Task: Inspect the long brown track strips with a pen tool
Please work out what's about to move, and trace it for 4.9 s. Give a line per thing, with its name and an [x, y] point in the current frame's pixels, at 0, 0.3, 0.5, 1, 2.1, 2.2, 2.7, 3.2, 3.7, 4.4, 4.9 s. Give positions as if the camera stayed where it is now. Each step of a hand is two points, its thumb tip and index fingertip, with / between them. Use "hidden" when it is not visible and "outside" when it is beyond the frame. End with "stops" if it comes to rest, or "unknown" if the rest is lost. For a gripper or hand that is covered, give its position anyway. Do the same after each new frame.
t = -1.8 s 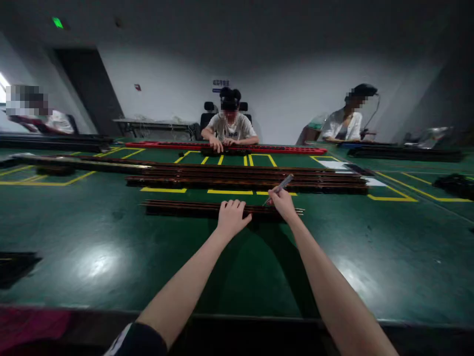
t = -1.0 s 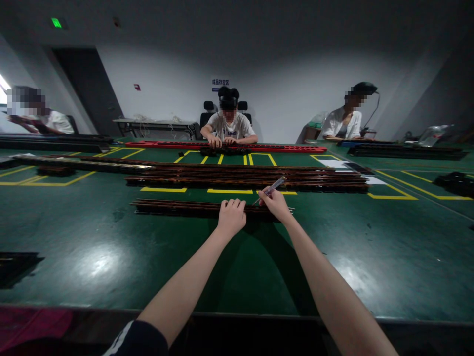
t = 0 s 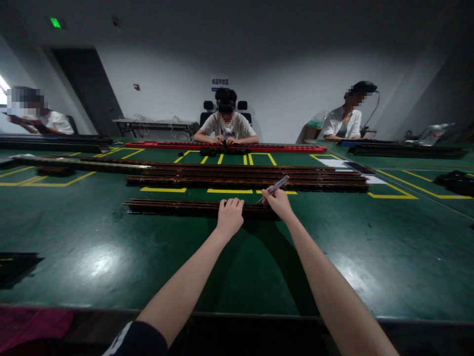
left hand: [237, 209]/[244, 202] [236, 209]/[244, 202] [236, 209]/[245, 202] [242, 209]/[246, 201] [250, 210]/[246, 204] stops

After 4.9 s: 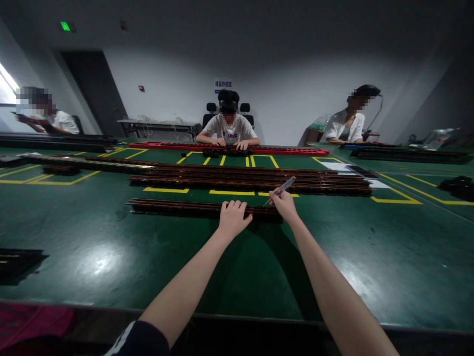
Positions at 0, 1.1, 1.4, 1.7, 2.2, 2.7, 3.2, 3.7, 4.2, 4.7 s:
right hand: [268, 192]/[269, 198] [268, 192]/[269, 197] [268, 191]/[269, 197] [265, 192]/[266, 198] [267, 193]/[268, 198] [271, 193]/[271, 197] [273, 192]/[274, 196] [272, 193]/[272, 197] [274, 192]/[275, 197] [278, 192]/[278, 196]

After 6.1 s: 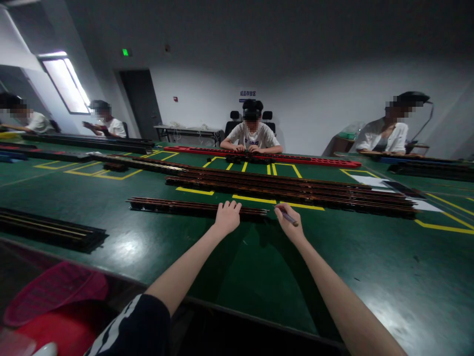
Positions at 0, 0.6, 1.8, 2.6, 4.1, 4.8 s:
gray pen tool: [288, 217] [265, 227] [265, 227] [264, 227] [291, 207] [293, 210]
short brown track strip: [196, 209] [130, 212] [55, 212] [44, 212] hidden [99, 219]
left hand: [237, 212]/[240, 205] [164, 220]/[176, 213] [127, 220]/[129, 219] [112, 221]/[118, 222] [246, 199]/[247, 188] [245, 204]/[247, 194]
right hand: [275, 208]/[274, 210] [253, 220]/[251, 222] [252, 221]/[252, 224] [251, 221]/[251, 224] [289, 205]/[289, 200] [296, 213]/[293, 206]

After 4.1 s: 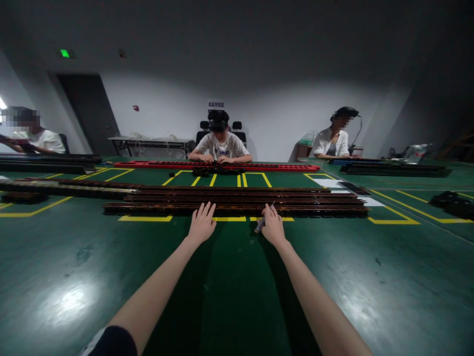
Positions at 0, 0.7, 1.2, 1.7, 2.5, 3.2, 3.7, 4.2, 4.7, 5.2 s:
gray pen tool: [263, 221] [264, 225] [272, 235] [255, 243] [257, 235] [260, 238] [260, 237] [256, 237] stops
long brown track strip: [237, 212] [245, 220] [248, 231] [245, 236] [250, 236] [270, 239] [280, 240] [282, 240] [296, 242] [306, 243]
left hand: [213, 219]/[215, 205] [210, 226]/[214, 213] [213, 236]/[216, 223] [214, 233]/[216, 226] [218, 234]/[214, 223] [219, 234]/[214, 221] [221, 235]/[213, 220] [220, 234]/[213, 221] stops
right hand: [261, 219]/[260, 213] [267, 228]/[263, 220] [272, 231]/[273, 229] [248, 238]/[252, 232] [252, 235]/[257, 229] [257, 236]/[259, 233] [263, 238]/[259, 234] [257, 238]/[253, 232] [252, 239]/[254, 234] [259, 239]/[254, 232]

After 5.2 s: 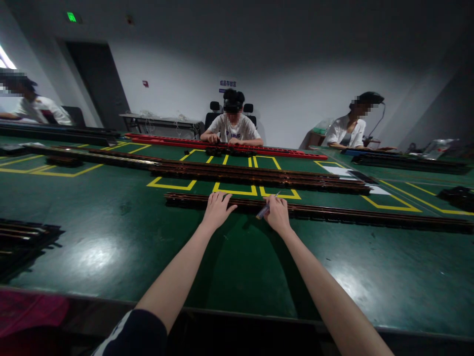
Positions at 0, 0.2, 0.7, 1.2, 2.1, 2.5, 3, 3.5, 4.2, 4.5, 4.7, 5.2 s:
gray pen tool: [264, 210] [266, 210] [266, 211] [264, 211] [264, 210] [217, 213] [194, 194] [193, 195] [192, 196] [191, 197] [191, 198] [195, 196]
long brown track strip: [312, 213] [314, 213] [314, 212] [312, 212] [297, 211] [285, 212] [269, 209] [276, 210] stops
left hand: [236, 205]/[231, 195] [235, 204]/[231, 195] [235, 204]/[231, 197] [235, 204]/[231, 199] [163, 192]/[170, 195] [168, 193]/[173, 201] stops
right hand: [269, 211]/[264, 204] [268, 213]/[264, 206] [259, 209]/[263, 207] [255, 208]/[262, 207] [256, 205]/[258, 201] [204, 205]/[200, 201] [176, 191]/[180, 194] [177, 195]/[180, 197] [180, 197]/[180, 198] [180, 198]/[179, 199] [178, 196]/[179, 199] [183, 195]/[183, 198]

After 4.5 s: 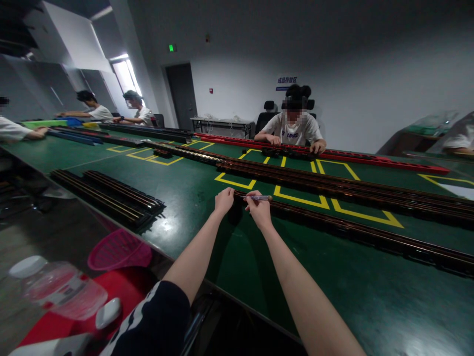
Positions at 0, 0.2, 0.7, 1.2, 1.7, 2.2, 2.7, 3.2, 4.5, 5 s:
gray pen tool: [257, 198] [257, 198] [261, 198] [265, 199] [279, 203] [283, 203] [294, 208] [301, 210] [321, 215] [318, 216]
long brown track strip: [361, 234] [361, 235] [362, 235] [361, 235] [365, 236] [376, 241] stops
left hand: [232, 189]/[236, 194] [232, 190]/[236, 194] [232, 190]/[237, 194] [233, 190]/[237, 189] [244, 200]/[255, 191] [245, 202]/[255, 195] [257, 195]/[261, 198] [261, 193]/[261, 201] [271, 196]/[268, 204] [271, 195]/[269, 203]
right hand: [247, 196]/[245, 198] [246, 194]/[246, 198] [250, 194]/[249, 198] [253, 194]/[252, 199] [263, 199]/[263, 202] [269, 199]/[267, 202] [278, 201]/[276, 205] [283, 205]/[281, 207] [303, 209]/[297, 212] [299, 210]/[295, 211]

